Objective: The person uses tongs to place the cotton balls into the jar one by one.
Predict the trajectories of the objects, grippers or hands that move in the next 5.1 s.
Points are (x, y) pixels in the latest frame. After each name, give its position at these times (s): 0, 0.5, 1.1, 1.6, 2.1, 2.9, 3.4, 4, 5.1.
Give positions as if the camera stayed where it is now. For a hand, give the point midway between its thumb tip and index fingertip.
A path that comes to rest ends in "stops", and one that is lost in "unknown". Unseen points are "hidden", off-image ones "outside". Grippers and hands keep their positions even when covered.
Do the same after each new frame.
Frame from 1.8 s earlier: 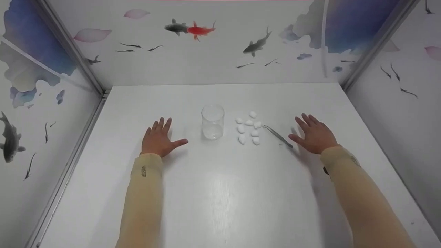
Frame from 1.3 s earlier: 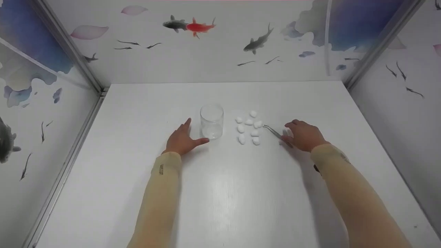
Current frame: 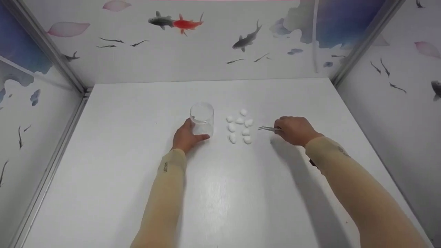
metal tweezers: (273, 129) (262, 136) (259, 138) (259, 128) (228, 103) (226, 105) (263, 122) (259, 128) (260, 127)
white cotton ball: (247, 139) (247, 139) (246, 139) (245, 132) (213, 102) hidden hidden hidden hidden
right hand: (278, 133) (268, 139) (266, 139) (266, 129) (236, 106) (235, 108) (268, 124) (265, 130) (268, 128)

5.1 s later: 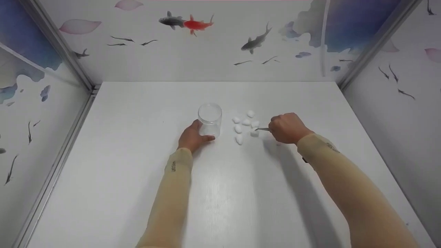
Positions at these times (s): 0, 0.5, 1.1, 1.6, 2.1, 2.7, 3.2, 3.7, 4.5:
metal tweezers: (268, 129) (268, 123) (253, 104) (230, 107) (228, 110) (245, 108) (264, 116) (266, 120) (270, 122)
white cotton ball: (254, 132) (254, 126) (238, 105) (215, 108) (208, 128) hidden hidden hidden hidden
right hand: (275, 131) (275, 126) (260, 107) (239, 109) (234, 112) (252, 112) (270, 119) (272, 123) (275, 126)

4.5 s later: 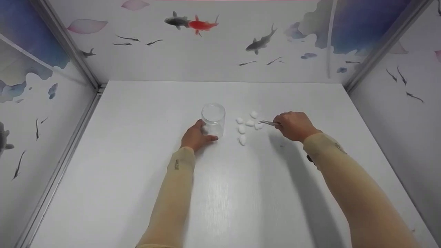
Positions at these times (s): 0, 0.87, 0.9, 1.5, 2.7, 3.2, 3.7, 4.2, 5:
metal tweezers: (274, 123) (273, 124) (273, 124) (272, 124) (267, 125) (271, 123) (264, 112) (231, 105) (237, 109)
white cotton ball: (258, 125) (258, 125) (258, 125) (258, 125) (258, 126) (259, 124) (254, 111) (218, 105) hidden
right hand: (278, 127) (276, 127) (277, 127) (276, 127) (274, 127) (277, 125) (270, 115) (239, 108) (243, 112)

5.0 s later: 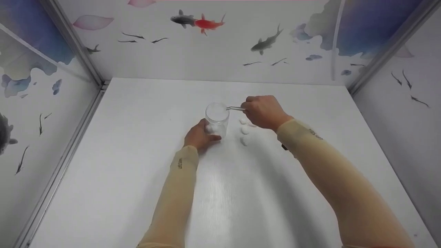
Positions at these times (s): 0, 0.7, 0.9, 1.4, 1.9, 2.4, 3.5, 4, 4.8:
metal tweezers: (241, 109) (271, 120) (270, 122) (265, 123) (264, 123) (268, 121) (243, 103) (233, 109) (255, 106)
white cotton ball: (252, 125) (252, 125) (252, 125) (252, 125) (253, 124) (255, 121) (227, 101) (219, 109) hidden
right hand: (247, 112) (277, 124) (275, 125) (270, 126) (271, 125) (275, 123) (251, 106) (242, 112) (260, 109)

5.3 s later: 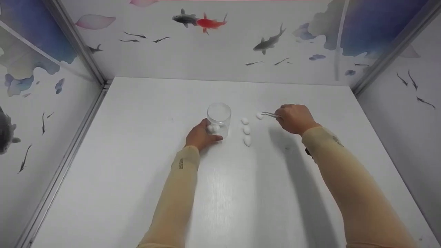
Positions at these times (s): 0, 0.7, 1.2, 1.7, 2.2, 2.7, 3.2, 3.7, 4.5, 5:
metal tweezers: (275, 115) (272, 117) (270, 118) (270, 118) (271, 112) (248, 107) (236, 112) (237, 112) (258, 113) (264, 118)
white cotton ball: (260, 115) (260, 115) (259, 115) (259, 115) (258, 109) (233, 103) (222, 110) hidden hidden hidden
right hand: (279, 119) (277, 120) (275, 120) (276, 120) (276, 115) (255, 109) (244, 114) (244, 115) (264, 116) (269, 121)

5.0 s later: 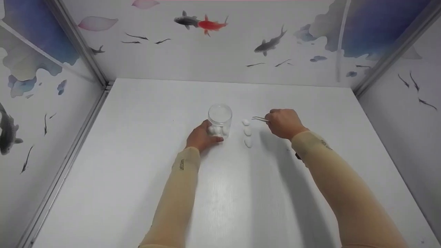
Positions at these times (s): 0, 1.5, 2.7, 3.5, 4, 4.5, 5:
metal tweezers: (265, 120) (259, 122) (251, 108) (236, 113) (236, 114) (237, 114) (241, 114)
white cotton ball: (246, 122) (247, 123) (237, 107) (222, 114) (223, 115) (223, 116) (226, 118)
right hand: (270, 122) (266, 125) (258, 111) (243, 116) (243, 116) (244, 117) (248, 117)

